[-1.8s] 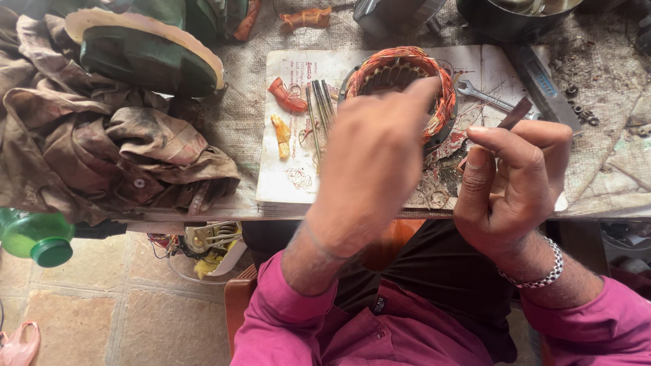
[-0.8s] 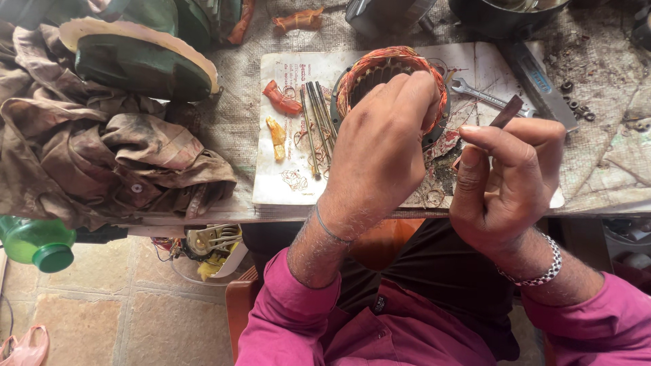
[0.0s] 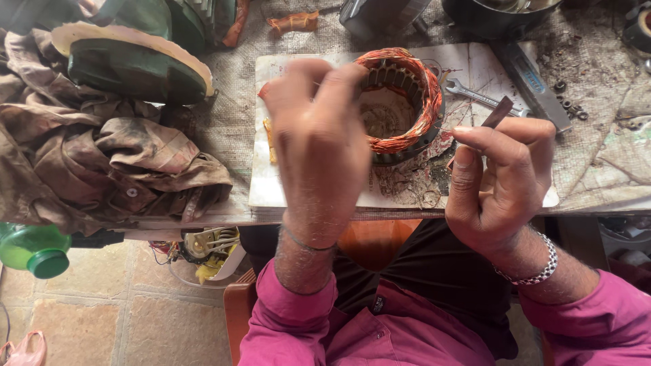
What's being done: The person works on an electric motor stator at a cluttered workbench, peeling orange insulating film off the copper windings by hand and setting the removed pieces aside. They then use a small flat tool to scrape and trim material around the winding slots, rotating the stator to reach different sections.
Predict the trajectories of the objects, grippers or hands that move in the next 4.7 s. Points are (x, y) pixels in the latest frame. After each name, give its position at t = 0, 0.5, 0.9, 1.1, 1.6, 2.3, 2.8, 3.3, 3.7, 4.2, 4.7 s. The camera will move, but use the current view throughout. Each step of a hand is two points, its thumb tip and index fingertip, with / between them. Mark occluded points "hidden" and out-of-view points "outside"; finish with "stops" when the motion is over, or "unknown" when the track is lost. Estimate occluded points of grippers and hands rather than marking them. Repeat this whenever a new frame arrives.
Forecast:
small flat dark scraping blade: (494, 117) (486, 128) (482, 128) (482, 129) (477, 128) (480, 124) (478, 117) (474, 118) (472, 118) (475, 120) (449, 127)
left hand: (352, 102)/(364, 75) (416, 129)/(429, 105) (425, 127)/(427, 116) (431, 122)/(423, 110) (416, 125)/(426, 113) (420, 130)/(430, 116) (428, 120)/(422, 113) (416, 122)/(411, 123) (425, 126)/(407, 121) (419, 120)/(401, 117) (407, 149)/(360, 46)
right hand: (461, 146)/(467, 131) (461, 154)/(515, 138) (459, 152)/(508, 140) (456, 152)/(508, 139) (453, 149)/(501, 139) (457, 148)/(505, 132) (457, 144)/(500, 129) (452, 144)/(497, 124) (450, 144)/(494, 123) (451, 144)/(495, 126) (446, 143)/(464, 117)

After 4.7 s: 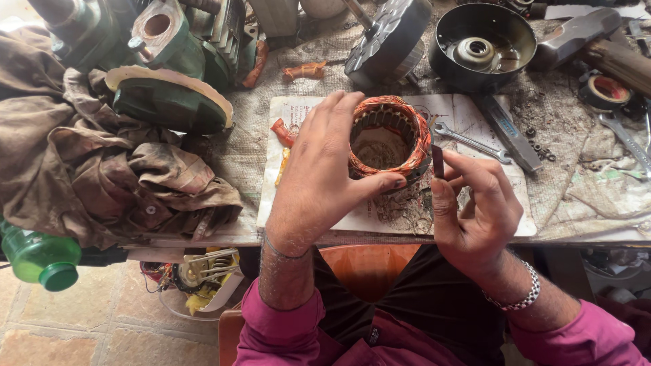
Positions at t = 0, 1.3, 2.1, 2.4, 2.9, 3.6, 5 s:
motor stator with copper windings: (387, 140) (389, 143) (403, 134) stops
small flat dark scraping blade: (438, 163) (475, 162) (437, 168) (429, 177) (434, 176) (432, 182) (429, 178)
left hand: (401, 181)/(361, 92) (397, 199)/(372, 155) (392, 182)/(385, 174) (389, 185)/(381, 176) (387, 183)/(383, 177) (390, 187)/(383, 175) (389, 185)/(387, 172)
right hand: (436, 177)/(451, 154) (483, 178)/(485, 161) (454, 173)/(449, 163) (443, 184)/(437, 166) (446, 186)/(440, 166) (445, 190)/(439, 173) (442, 190)/(440, 175)

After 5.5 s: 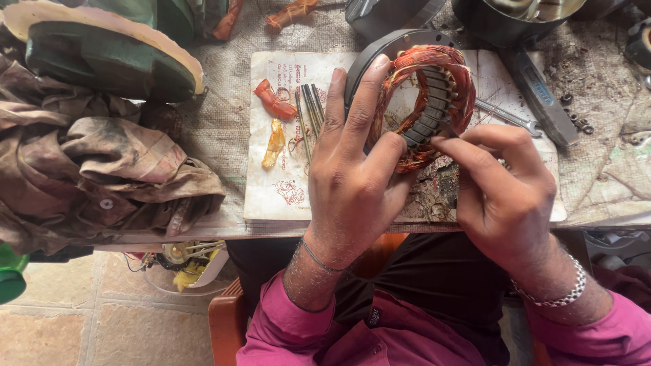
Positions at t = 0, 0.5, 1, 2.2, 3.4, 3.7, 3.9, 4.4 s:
small flat dark scraping blade: (446, 133) hidden hidden hidden (561, 60) (478, 114) (462, 114) (458, 110)
left hand: (400, 163)/(396, 147) (408, 157)/(421, 124) (403, 155)/(422, 127) (408, 158)/(396, 147) (414, 163)/(391, 149) (413, 164)/(392, 148) stops
right hand: (461, 160)/(441, 138) (457, 172)/(439, 151) (446, 174)/(440, 145) (455, 156)/(448, 128) (548, 117)/(546, 104) (470, 157)/(476, 136) (453, 154)/(457, 132) (443, 150)/(458, 133)

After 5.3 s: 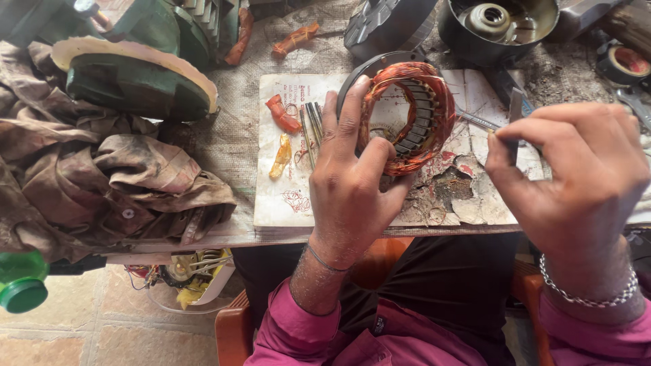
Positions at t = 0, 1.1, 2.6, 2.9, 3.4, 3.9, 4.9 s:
small flat dark scraping blade: (516, 110) (439, 135) hidden (445, 140) (436, 141) (439, 147) (441, 139)
right hand: (494, 141)/(510, 137) (440, 160)/(441, 146) (446, 157)/(443, 145) (453, 146)/(473, 133) (444, 150)/(443, 132) (447, 159)/(444, 143) (453, 153)/(458, 142)

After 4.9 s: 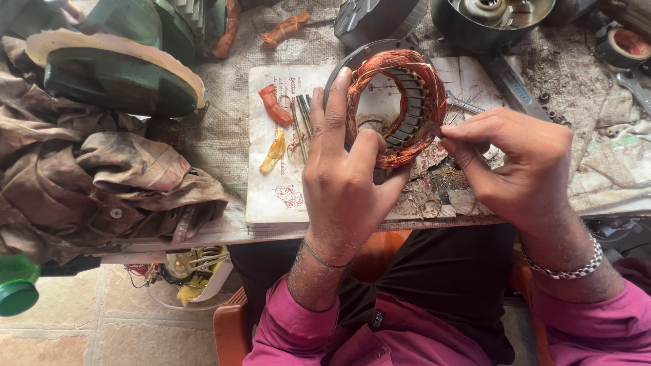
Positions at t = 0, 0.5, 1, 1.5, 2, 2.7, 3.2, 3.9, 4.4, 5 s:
small flat dark scraping blade: (436, 129) (432, 135) (434, 137) (429, 144) (433, 137) (439, 130) (470, 112) (453, 124) (475, 126) (428, 146)
left hand: (408, 156)/(373, 152) (409, 156)/(373, 150) (410, 157)/(374, 151) (407, 157)/(373, 151) (410, 157)/(372, 151) (409, 159)/(373, 152) (408, 159)/(373, 153) (410, 158)/(376, 151) (411, 156)/(378, 148) (417, 160)/(373, 137)
right hand: (449, 143)/(453, 132) (440, 146)/(444, 135) (441, 145)/(445, 135) (441, 155)/(445, 143) (441, 147)/(443, 137) (447, 137)/(451, 126) (475, 130)/(487, 110) (436, 144)/(443, 135) (466, 128)/(485, 117) (438, 152)/(446, 152)

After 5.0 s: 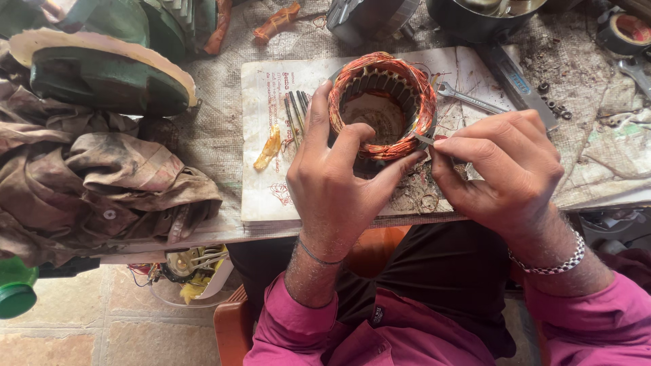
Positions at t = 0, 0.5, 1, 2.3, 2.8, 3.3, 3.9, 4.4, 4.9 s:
small flat dark scraping blade: (425, 140) (430, 136) (429, 134) (430, 130) (431, 132) (434, 121) (438, 116) (436, 122) (433, 128)
right hand: (436, 146)/(443, 146) (435, 152)/(442, 143) (437, 143)/(442, 143) (443, 142)/(449, 130) (442, 133)/(445, 126) (441, 136)/(441, 110) (444, 132)/(442, 106) (444, 136)/(443, 106) (439, 138)/(435, 110)

